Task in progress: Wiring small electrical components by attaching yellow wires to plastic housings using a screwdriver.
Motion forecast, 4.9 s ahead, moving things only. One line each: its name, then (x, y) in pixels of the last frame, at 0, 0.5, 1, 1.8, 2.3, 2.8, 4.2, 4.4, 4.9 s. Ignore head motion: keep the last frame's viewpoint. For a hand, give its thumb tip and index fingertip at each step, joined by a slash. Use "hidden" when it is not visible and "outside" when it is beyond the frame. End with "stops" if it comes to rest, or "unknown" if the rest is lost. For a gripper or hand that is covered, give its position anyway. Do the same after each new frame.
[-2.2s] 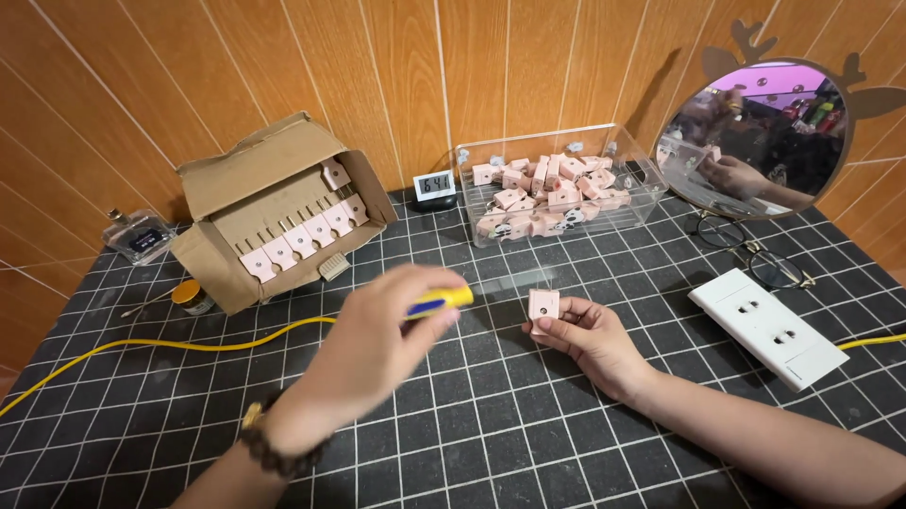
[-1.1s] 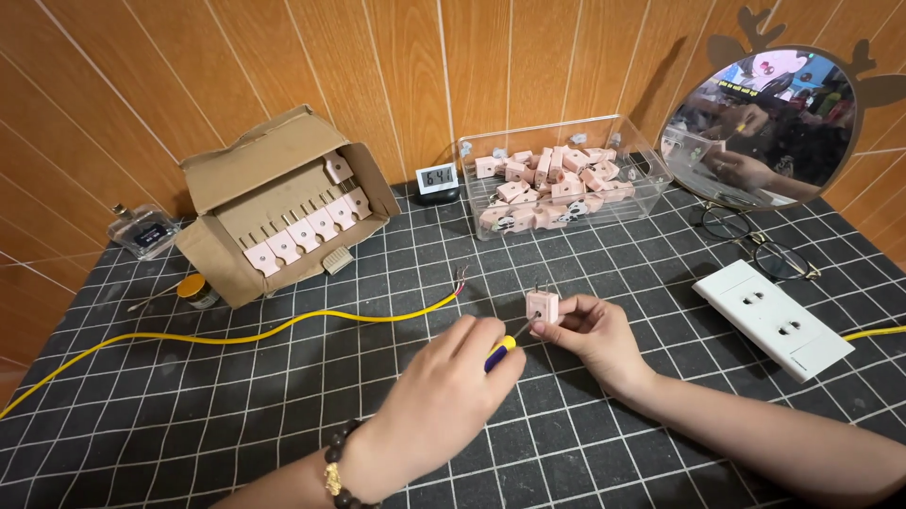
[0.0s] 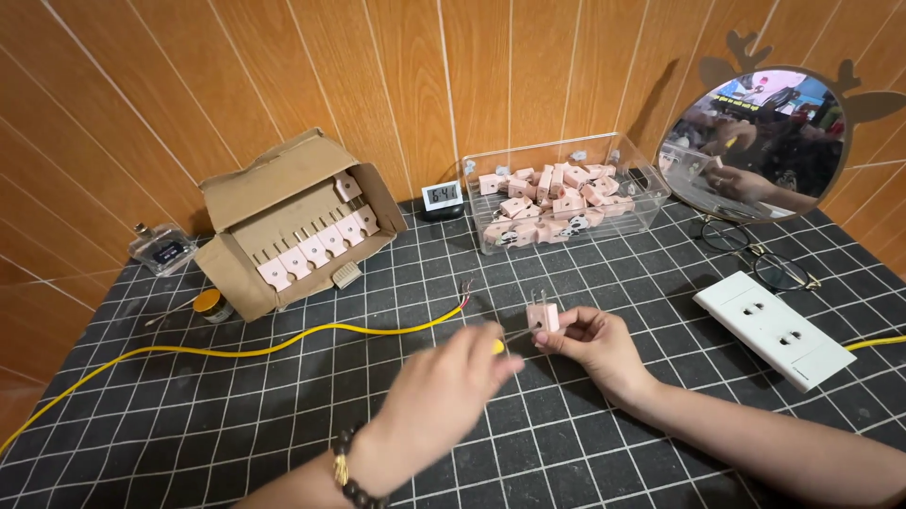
yellow and blue screwdriver: (498, 346) (512, 349) (480, 333) (478, 329) (476, 319) (499, 333) (484, 334) (494, 339) (480, 336)
pink two-pin plug: (544, 318) (543, 318) (542, 320) (547, 316) (555, 307) (564, 293) (553, 307) (552, 310) (561, 318)
left hand: (502, 359)/(493, 335) (504, 361)/(508, 348) (491, 337)/(485, 322) (477, 329)/(484, 327) (478, 327)/(488, 318) (499, 338)/(497, 345) (485, 345)/(500, 334) (488, 355)/(498, 336) (488, 351)/(492, 326)
right hand: (542, 340)/(547, 329) (543, 340)/(547, 329) (543, 339)/(547, 330) (535, 334)/(546, 324) (552, 328)/(551, 305) (559, 314)/(550, 294) (545, 329)/(553, 305) (543, 323)/(547, 307) (538, 339)/(554, 322)

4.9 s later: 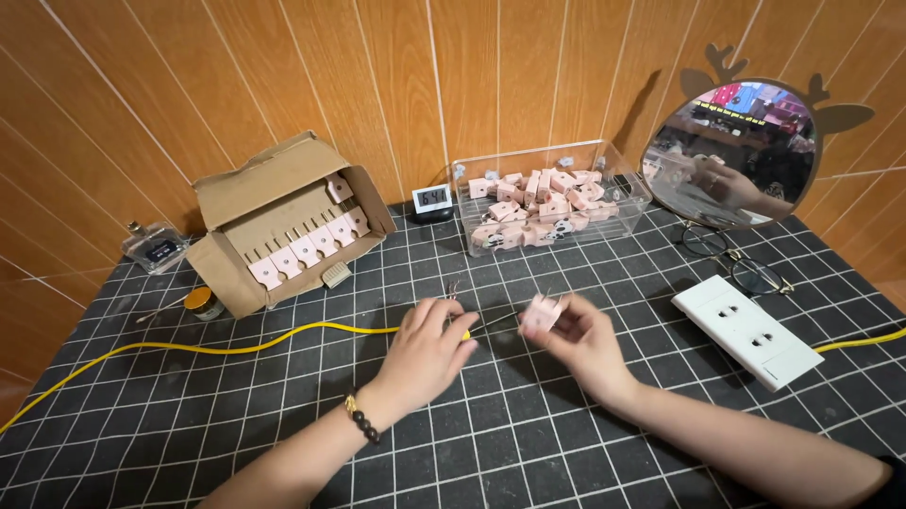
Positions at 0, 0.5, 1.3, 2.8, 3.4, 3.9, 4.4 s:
pink two-pin plug: (541, 315) (427, 271) (329, 191) (320, 199) stops
left hand: (473, 347)/(477, 323) (420, 286)/(420, 268) (314, 222)/(328, 210) (398, 270)/(411, 276) (489, 391)/(488, 356) stops
right hand: (520, 336)/(536, 320) (510, 383)/(493, 335) (503, 383)/(489, 373) (502, 390)/(490, 386) (514, 236)/(509, 231) (492, 185)/(471, 177) (492, 187)/(473, 186)

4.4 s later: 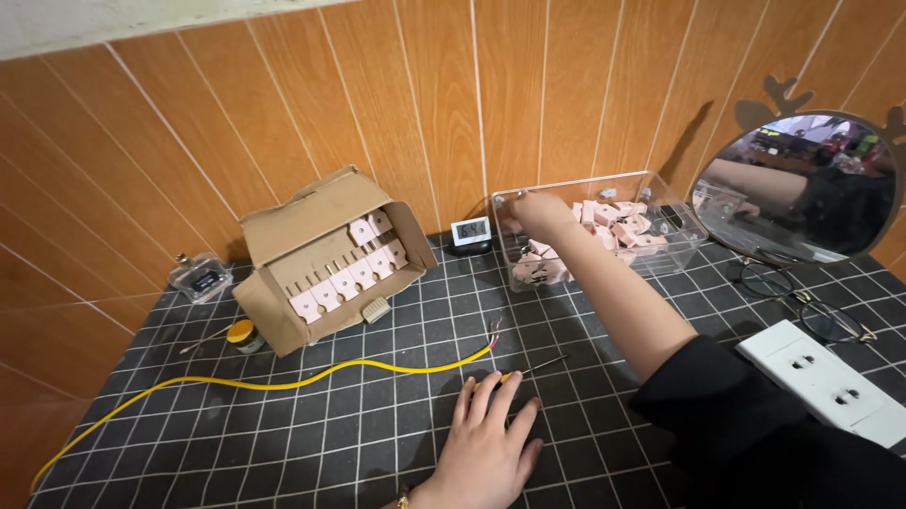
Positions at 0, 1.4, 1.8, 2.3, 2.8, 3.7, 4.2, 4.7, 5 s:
yellow and blue screwdriver: (512, 376) (502, 381) (516, 405) (518, 398) (527, 408) (532, 413) (517, 393) (515, 392) (508, 399)
pink plug housing: (507, 216) (612, 419) (595, 376) (593, 372) (612, 373) (597, 372) (597, 370) (597, 372) (590, 380)
left hand: (540, 443)/(537, 404) (484, 397)/(496, 366) (512, 416)/(516, 386) (510, 413)/(520, 392) (521, 420)/(527, 396) (515, 425)/(533, 404) (504, 405)/(520, 372) (505, 402)/(519, 381) (504, 397)/(511, 382)
right hand: (532, 219)/(512, 217) (615, 425)/(590, 399) (610, 373)/(578, 355) (606, 374)/(575, 356) (599, 381)/(579, 363) (605, 381)/(574, 363) (595, 381)/(582, 344) (595, 385)/(575, 352) (590, 392)/(571, 355)

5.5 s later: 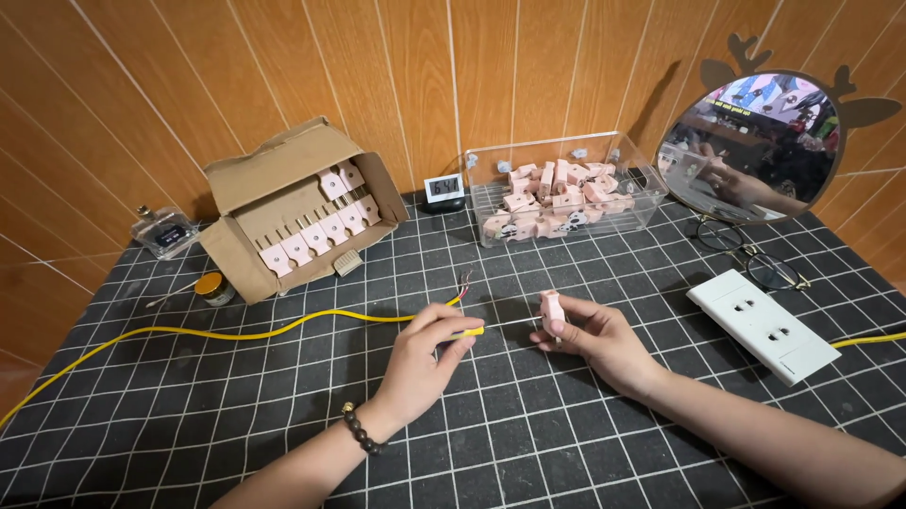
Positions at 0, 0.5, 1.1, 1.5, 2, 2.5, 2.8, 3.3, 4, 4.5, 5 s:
yellow and blue screwdriver: (477, 331) (476, 335) (476, 334) (473, 334) (474, 328) (475, 336) (472, 332) (465, 327) (452, 317) (452, 313) (477, 331)
pink plug housing: (552, 312) (553, 310) (553, 312) (550, 313) (551, 313) (550, 312) (551, 308) (544, 316) (524, 289) stops
pink plug cover half: hidden hidden hidden hidden hidden (561, 308) (567, 302) (561, 309) (535, 284) (567, 263) (570, 275)
metal plug pin: hidden hidden hidden hidden hidden hidden (562, 338) (565, 360) stops
left hand: (468, 335)/(480, 319) (473, 332)/(480, 328) (465, 326)/(479, 333) (470, 332)/(477, 327) (466, 333)/(477, 321) (465, 333)/(476, 332) (463, 335)/(472, 326) (453, 325)/(465, 320) (438, 310)/(453, 311) (437, 308)/(453, 308) (467, 342)/(477, 318)
right hand: (555, 327)/(538, 297) (553, 330)/(544, 300) (555, 328)/(545, 303) (554, 329)/(543, 302) (553, 332)/(543, 301) (555, 329)/(551, 302) (560, 316)/(550, 294) (550, 326)/(543, 304) (515, 308)/(514, 279) (568, 262)/(571, 259) (556, 310)/(539, 301)

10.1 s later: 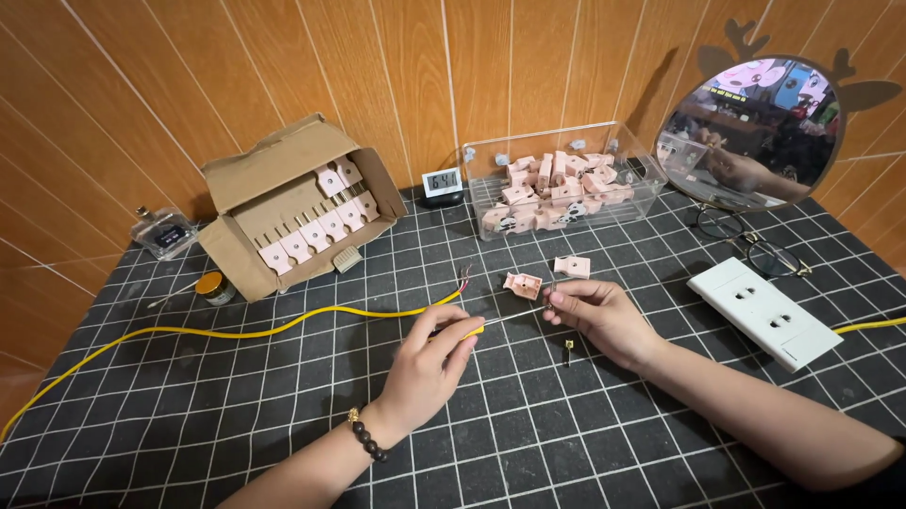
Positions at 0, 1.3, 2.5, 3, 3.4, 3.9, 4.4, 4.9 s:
yellow and blue screwdriver: (477, 328) (473, 328) (466, 332) (453, 317) (455, 319) (468, 322) (474, 330) (474, 329)
metal plug pin: (569, 351) (569, 351) (569, 351) (569, 351) (569, 351) (544, 326) (555, 305) (549, 307)
left hand: (470, 339)/(482, 321) (467, 340)/(476, 318) (459, 324)/(471, 325) (451, 321)/(455, 311) (452, 318)/(457, 312) (469, 336)/(473, 314) (468, 341)/(476, 323) (464, 340)/(478, 324)
right hand: (558, 300)/(547, 291) (557, 304)/(545, 294) (549, 314)/(543, 303) (547, 314)/(547, 301) (552, 323)/(542, 306) (551, 333)/(540, 327) (562, 304)/(548, 300) (557, 309)/(550, 304)

